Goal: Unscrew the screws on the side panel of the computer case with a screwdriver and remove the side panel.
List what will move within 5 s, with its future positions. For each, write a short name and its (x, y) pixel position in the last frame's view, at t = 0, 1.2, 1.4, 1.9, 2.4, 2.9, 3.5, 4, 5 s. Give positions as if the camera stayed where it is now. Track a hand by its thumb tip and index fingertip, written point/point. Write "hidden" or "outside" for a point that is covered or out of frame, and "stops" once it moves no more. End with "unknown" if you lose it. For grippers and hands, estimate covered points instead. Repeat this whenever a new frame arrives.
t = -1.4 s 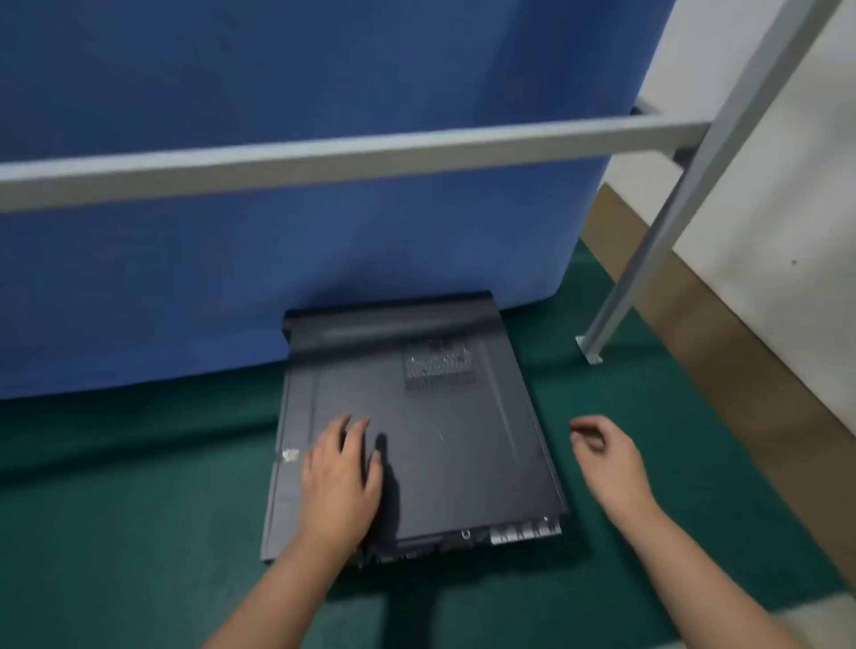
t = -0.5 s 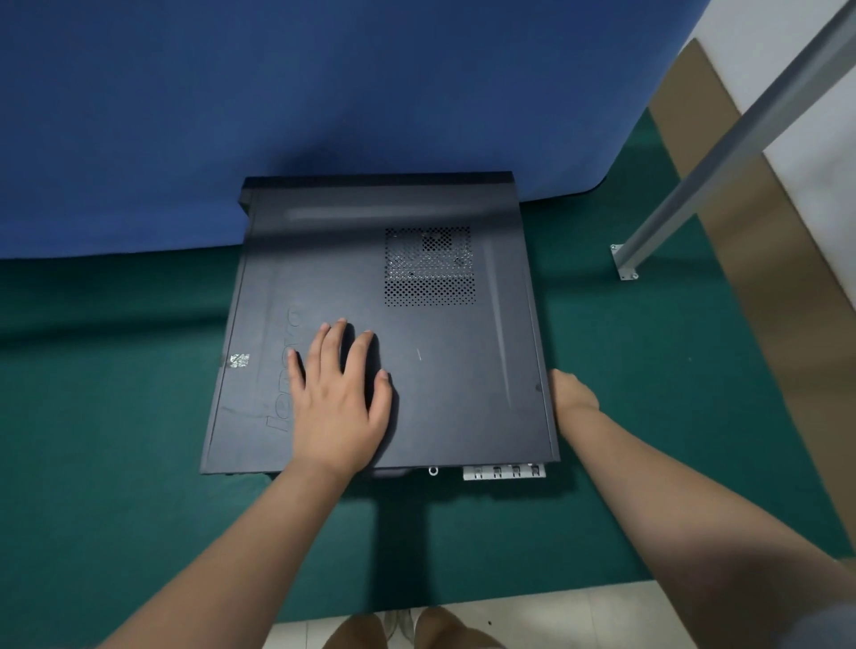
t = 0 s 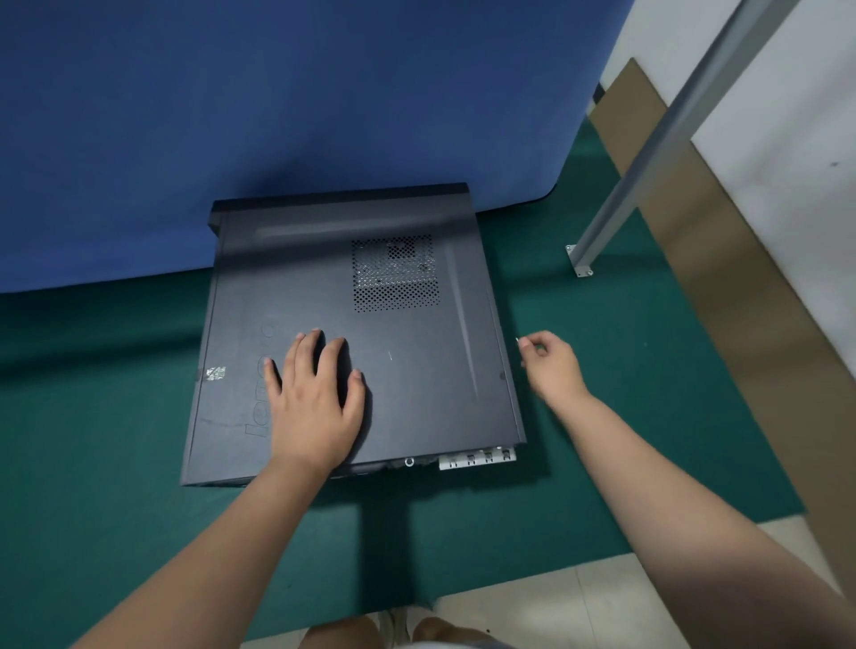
silver screwdriver: (520, 341) (273, 567) (282, 550) (288, 537) (282, 536) (285, 536) (290, 537) (279, 536) (283, 535)
left hand: (354, 372)/(341, 346) (285, 508)/(282, 508) (287, 505)/(290, 493) (293, 500)/(297, 487) (297, 493)/(288, 491) (292, 491)/(293, 489) (296, 493)/(299, 487) (295, 497)/(294, 488) (300, 489)/(297, 487)
right hand: (524, 339)/(518, 345) (253, 572)/(257, 552) (264, 554)/(266, 537) (284, 539)/(268, 533) (278, 547)/(257, 538) (267, 539)/(270, 535) (257, 524)/(273, 545) (249, 561)/(262, 552) (245, 565)/(264, 561)

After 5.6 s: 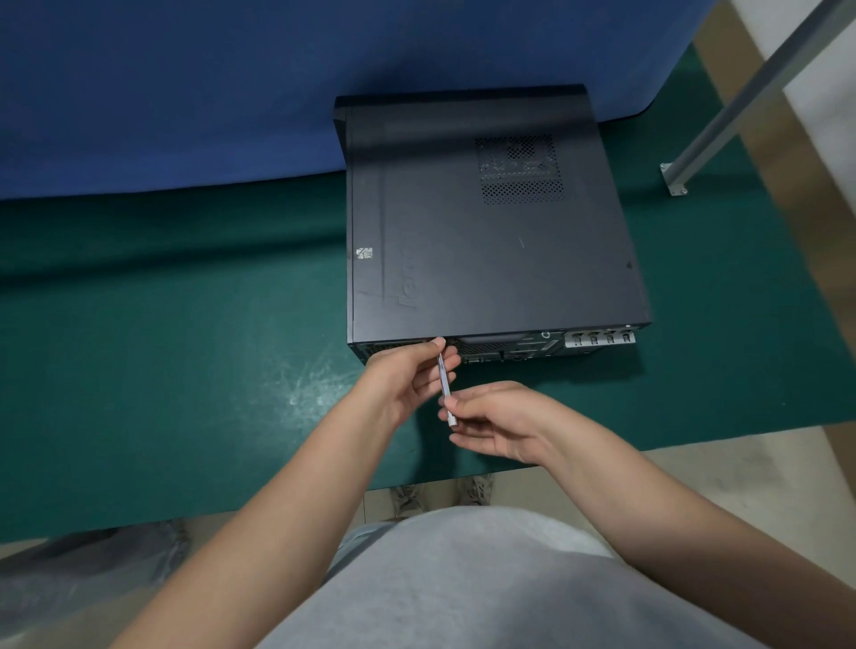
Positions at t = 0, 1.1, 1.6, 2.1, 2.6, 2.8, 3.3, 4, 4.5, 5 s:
left hand: (446, 344)/(452, 348) (434, 345)/(452, 347) (443, 347)/(448, 349) (440, 345)/(446, 345) (441, 352)/(448, 347) (435, 351)/(448, 346) (440, 355)/(451, 349) (439, 353)/(451, 352) (438, 361)/(447, 354) (440, 345)/(445, 346)
right hand: (437, 406)/(436, 402) (433, 407)/(426, 399) (423, 400)/(436, 398) (431, 399)/(432, 399) (432, 405)/(428, 401) (423, 402)/(430, 400) (421, 400)/(432, 398) (413, 390)/(430, 392) (444, 406)/(423, 406) (428, 408)/(441, 404)

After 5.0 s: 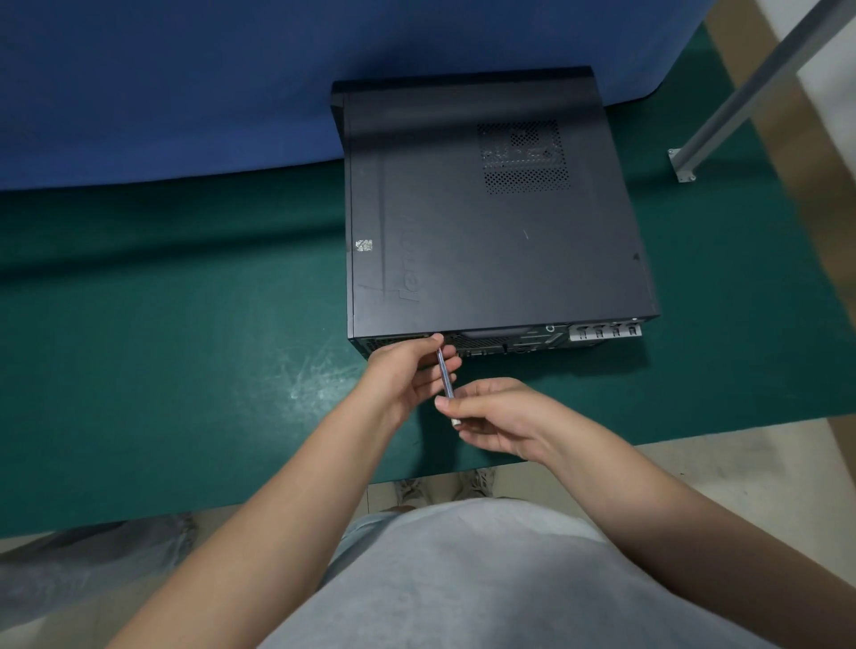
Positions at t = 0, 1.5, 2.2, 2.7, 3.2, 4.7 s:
silver screwdriver: (448, 383) (545, 388) (626, 371) (627, 373) (617, 371) (630, 372)
left hand: (443, 340)/(448, 341) (552, 352)/(558, 346) (629, 343)/(626, 334) (629, 346)/(628, 336) (636, 344)/(613, 343) (625, 341)/(632, 341)
right hand: (430, 404)/(444, 399) (537, 398)/(524, 400) (619, 377)/(612, 376) (622, 380)/(609, 379) (612, 378)/(603, 379) (624, 392)/(618, 390)

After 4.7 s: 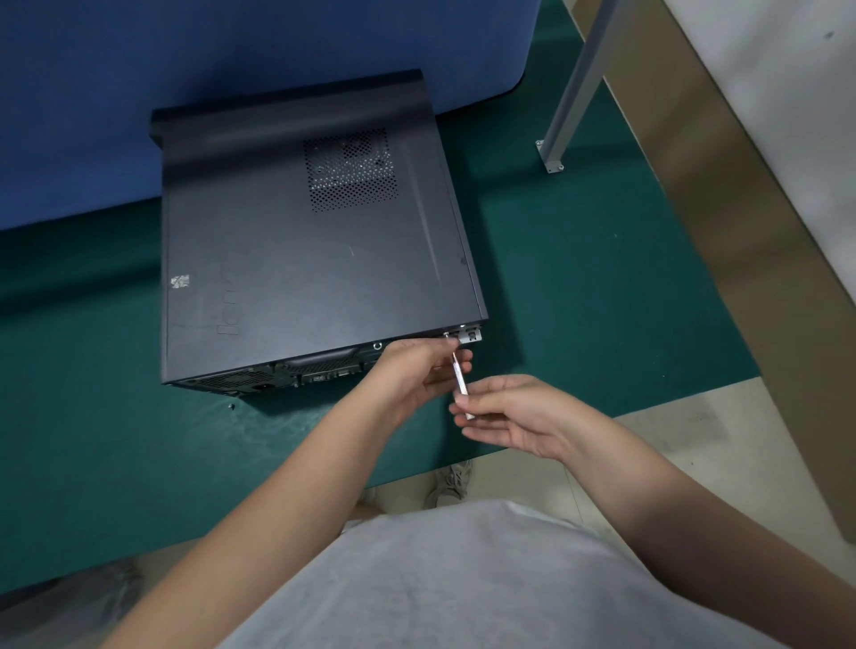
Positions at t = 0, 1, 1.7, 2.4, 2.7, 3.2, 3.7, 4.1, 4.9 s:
silver screwdriver: (461, 380) (459, 382) (469, 383) (341, 401) (311, 414) (321, 402) (434, 389) (472, 376) (482, 372)
small metal screw: (447, 335) (447, 335) hidden hidden hidden (243, 404) stops
left hand: (457, 349)/(465, 347) (458, 350)/(453, 348) (450, 342)/(453, 342) (253, 425)/(240, 431) (251, 408)/(239, 417) (311, 412)/(321, 392) (430, 357)/(443, 356) (469, 347)/(477, 341) (479, 339)/(483, 339)
right hand: (451, 403)/(450, 400) (447, 395)/(448, 398) (464, 403)/(468, 397) (354, 413)/(347, 419) (322, 426)/(314, 432) (320, 425)/(316, 420) (434, 401)/(411, 404) (465, 390)/(453, 392) (479, 380)/(458, 387)

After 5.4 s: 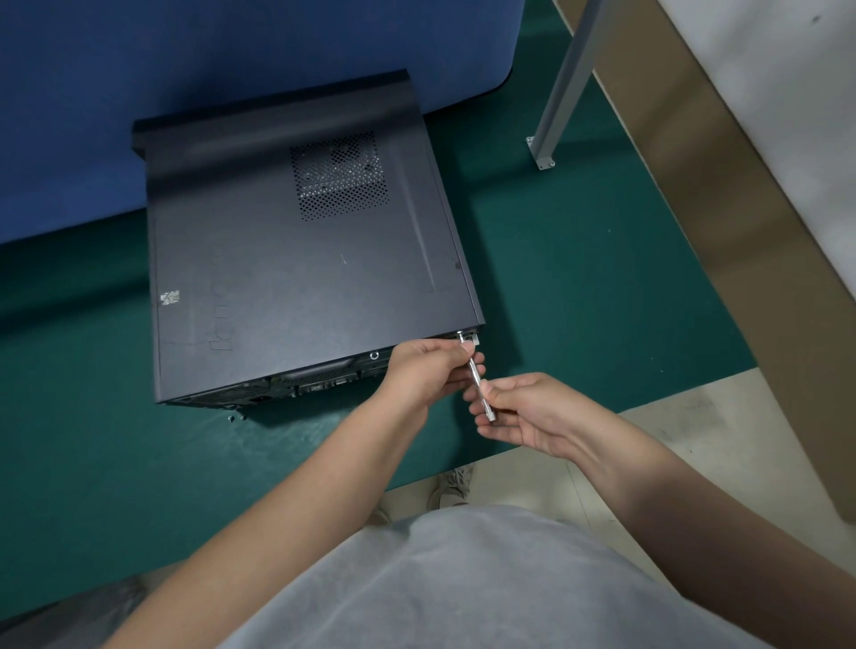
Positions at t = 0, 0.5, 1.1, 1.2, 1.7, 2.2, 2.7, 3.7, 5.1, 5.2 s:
silver screwdriver: (479, 381) (475, 382) (473, 380) (475, 381) (474, 384) (473, 385) (426, 411) (334, 424) (331, 410) (331, 410)
dark gray side panel: (300, 227) (300, 227) (300, 227) (300, 227) (300, 227) (300, 227) (300, 227) (300, 227) (291, 243) (286, 245)
left hand: (472, 348)/(475, 348) (486, 351)/(473, 357) (467, 350)/(480, 344) (479, 344)/(480, 347) (467, 356)/(475, 344) (465, 337)/(471, 342) (354, 408)/(355, 417) (208, 419)/(137, 361) (241, 379)/(257, 325) (258, 389)/(259, 323)
right hand: (473, 385)/(463, 399) (446, 393)/(480, 389) (467, 412)/(465, 404) (461, 410)/(474, 399) (476, 398)/(459, 403) (466, 408)/(468, 404) (443, 425)/(440, 431) (316, 436)/(319, 440) (326, 361)/(337, 376) (322, 360)/(335, 379)

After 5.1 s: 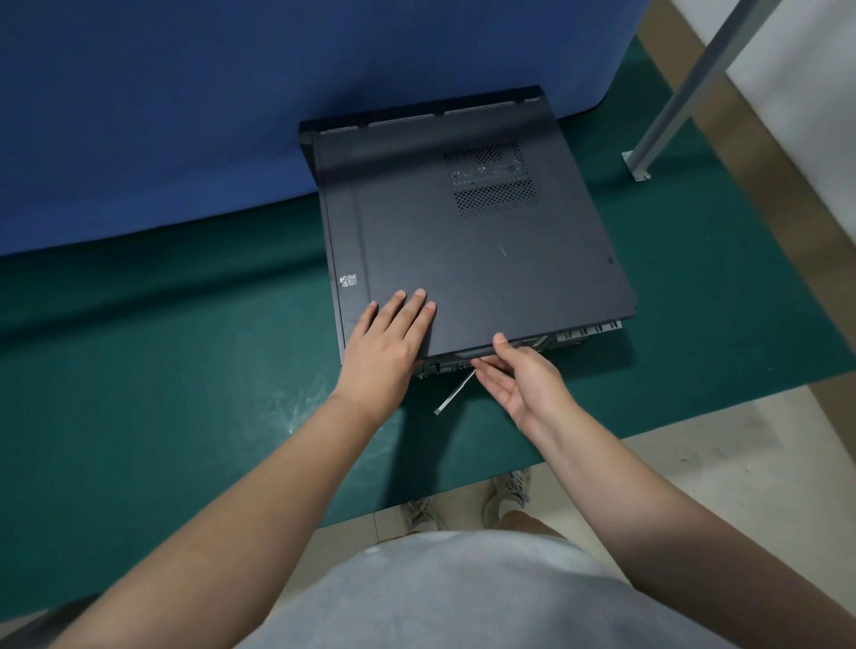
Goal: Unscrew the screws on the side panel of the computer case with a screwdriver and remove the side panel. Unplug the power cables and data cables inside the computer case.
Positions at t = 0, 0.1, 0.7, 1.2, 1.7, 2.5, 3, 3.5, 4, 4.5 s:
dark gray side panel: (460, 229) (458, 230) (481, 175) (470, 196) (560, 203) (734, 250) (689, 270) stops
left hand: (404, 352)/(427, 301) (421, 361)/(430, 299) (360, 198)/(361, 209) (367, 216)/(362, 226) (518, 212)/(494, 206) (693, 252)/(659, 264) (651, 324)/(610, 309) (650, 334)/(610, 310) (543, 234)/(551, 220) (432, 248)/(428, 189)
right hand: (492, 335)/(500, 350) (493, 334)/(504, 351) (543, 196)/(524, 242) (631, 166)/(622, 206) (741, 218)/(733, 270) outside (775, 293)/(804, 296) (743, 317)/(762, 288) (604, 224)/(594, 211) (528, 216)/(536, 214)

